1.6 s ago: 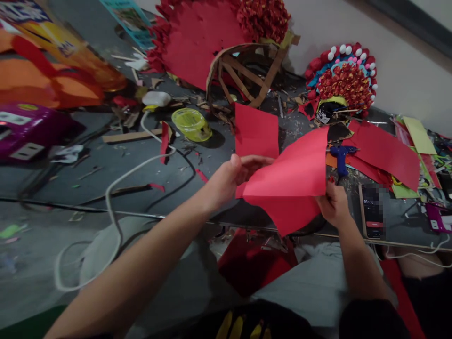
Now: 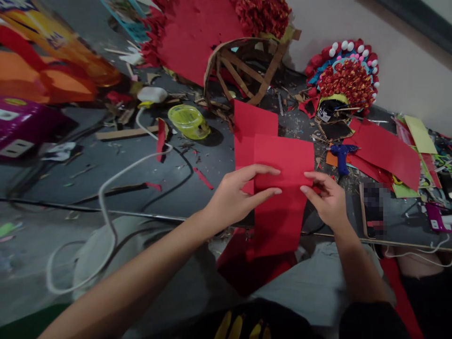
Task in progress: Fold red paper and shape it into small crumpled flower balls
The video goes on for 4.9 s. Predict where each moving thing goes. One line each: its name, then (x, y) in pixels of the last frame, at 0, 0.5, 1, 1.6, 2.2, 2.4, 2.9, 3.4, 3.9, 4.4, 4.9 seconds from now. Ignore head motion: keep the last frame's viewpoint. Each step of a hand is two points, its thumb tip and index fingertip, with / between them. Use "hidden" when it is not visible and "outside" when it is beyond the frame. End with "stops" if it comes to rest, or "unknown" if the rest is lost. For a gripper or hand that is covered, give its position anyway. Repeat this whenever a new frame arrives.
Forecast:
red paper piece: (281, 191) (275, 203) (278, 224) (288, 216) (281, 213) (280, 205) (287, 234) (289, 248) (286, 241) (309, 223) (290, 205)
small red paper square: hidden hidden hidden hidden hidden hidden hidden hidden hidden (243, 183) (251, 167)
left hand: (280, 189)/(278, 175) (274, 181)/(273, 181) (282, 202)/(285, 203) (273, 192)/(270, 187) (276, 198)/(272, 203) (261, 180)/(260, 188) (274, 182)/(284, 185) (283, 211)/(281, 218) (280, 197)/(279, 203) (247, 153)/(246, 158) (281, 185)/(273, 193)
right hand: (303, 188)/(302, 175) (307, 187)/(304, 187) (292, 201)/(289, 203) (306, 199)/(305, 206) (316, 191)/(312, 196) (325, 184)/(320, 187) (296, 202)/(291, 204) (283, 218)/(288, 228) (290, 203)/(298, 216) (310, 184)/(316, 196) (294, 197)/(293, 194)

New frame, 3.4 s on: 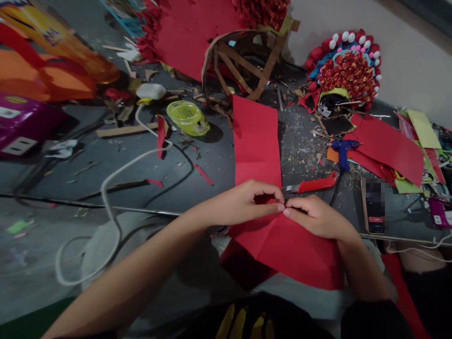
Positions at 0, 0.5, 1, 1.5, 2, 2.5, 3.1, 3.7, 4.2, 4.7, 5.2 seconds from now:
red paper piece: (290, 243) (286, 235) (310, 218) (291, 201) (290, 203) (288, 216) (305, 203) (282, 192) (283, 200) (288, 203) (286, 227)
small red paper square: hidden hidden (243, 179) (255, 167) stops
left hand: (283, 206)/(282, 213) (280, 192)/(279, 198) (247, 148)/(246, 154) (281, 181)/(273, 189) (281, 190)/(289, 192) (284, 193)/(287, 200) (262, 175)/(262, 182) (259, 171)/(258, 178) (286, 203)/(287, 170) (281, 188)/(268, 193) (280, 202)/(284, 194)
right hand: (283, 213)/(289, 223) (290, 198)/(298, 211) (311, 180)/(316, 192) (295, 192)/(294, 190) (302, 182)/(296, 185) (290, 198)/(286, 193) (314, 183)/(313, 187) (317, 180)/(315, 180) (293, 202)/(286, 195) (295, 193)/(293, 192) (291, 208)/(283, 208)

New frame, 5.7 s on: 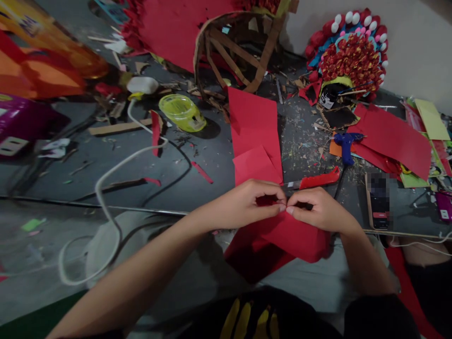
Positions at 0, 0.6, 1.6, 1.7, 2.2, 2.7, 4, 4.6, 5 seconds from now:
red paper piece: (293, 234) (283, 235) (293, 188) (292, 188) (294, 185) (286, 190) (278, 176) (289, 181) (287, 167)
small red paper rectangle: hidden hidden (252, 188) (247, 164) stops
left hand: (285, 207)/(283, 212) (279, 194)/(278, 200) (283, 178)/(280, 163) (275, 168)/(271, 151) (283, 189)/(287, 188) (279, 189)/(283, 193) (259, 164)/(263, 165) (288, 205)/(287, 165) (270, 172)/(269, 173)
right hand: (288, 211)/(285, 216) (287, 202)/(293, 206) (305, 183)/(306, 160) (304, 190)/(303, 170) (298, 186)/(298, 177) (295, 195)/(290, 199) (311, 181)/(309, 173) (307, 187)/(315, 191) (311, 193)/(319, 195)

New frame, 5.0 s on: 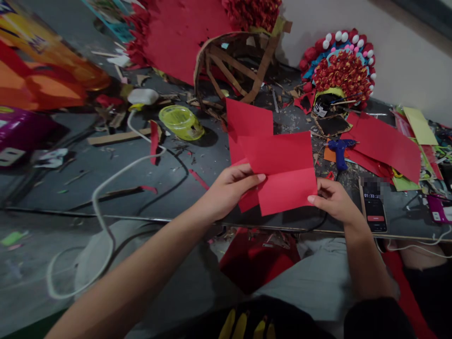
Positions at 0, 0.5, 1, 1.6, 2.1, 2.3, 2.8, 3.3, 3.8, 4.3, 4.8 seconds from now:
red paper piece: (282, 173) (281, 183) (285, 165) (285, 169) (285, 188) (290, 189) (280, 187) (283, 202) (287, 223) (287, 233) (306, 191)
left hand: (266, 178)/(265, 180) (265, 172)/(244, 170) (273, 183)/(273, 169) (270, 181)/(272, 179) (274, 193)/(278, 198) (265, 182)/(268, 186) (281, 200)/(276, 165) (274, 186)/(265, 197) (280, 208)/(286, 204) (281, 208)/(281, 217) (240, 155)/(240, 162)
right hand: (306, 198)/(314, 200) (302, 187)/(303, 185) (298, 187)/(295, 177) (301, 184)/(298, 179) (299, 192)/(293, 194) (314, 180)/(311, 184) (293, 193)/(293, 176) (306, 187)/(302, 177) (289, 209)/(283, 209) (288, 207)/(285, 212) (320, 172)/(317, 175)

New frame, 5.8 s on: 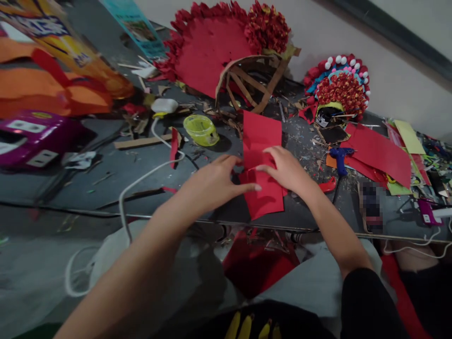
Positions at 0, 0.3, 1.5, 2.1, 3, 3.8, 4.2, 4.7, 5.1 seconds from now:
creased red paper sheet: (263, 146) (261, 157) (272, 159) (294, 160) (285, 165) (289, 167) (301, 166) (286, 164) (287, 185)
red paper piece: (268, 186) (277, 181) (307, 164) stops
left hand: (257, 184)/(246, 168) (256, 197)/(254, 165) (257, 161)/(249, 140) (278, 178)/(280, 170) (285, 191)/(282, 186) (282, 194)/(283, 197) (272, 183)/(273, 179) (258, 176)/(264, 179) unknown
right hand: (258, 167)/(262, 157) (270, 180)/(275, 156) (305, 172)/(313, 149) (306, 181)/(304, 169) (295, 188)/(292, 188) (291, 194)/(289, 196) (304, 189)/(303, 191) (322, 180)/(320, 183) (336, 188)/(326, 181)

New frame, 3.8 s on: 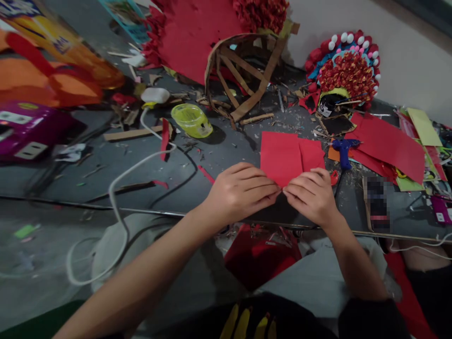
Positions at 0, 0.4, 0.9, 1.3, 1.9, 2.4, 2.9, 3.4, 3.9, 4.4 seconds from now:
creased red paper sheet: (280, 159) (293, 158) (271, 156) (274, 179) (277, 212) (282, 211) (293, 231) (285, 243) (286, 243) (298, 236)
left hand: (277, 189)/(278, 192) (265, 177)/(265, 173) (248, 170)/(255, 173) unknown
right hand: (287, 190)/(285, 191) (302, 183)/(300, 186) (322, 175)/(319, 178) (336, 183)/(326, 175) (290, 206)/(283, 198) (302, 224)/(298, 212) (291, 200)/(289, 206) (288, 210)/(289, 219) (288, 210)/(291, 219) (287, 208)/(285, 212)

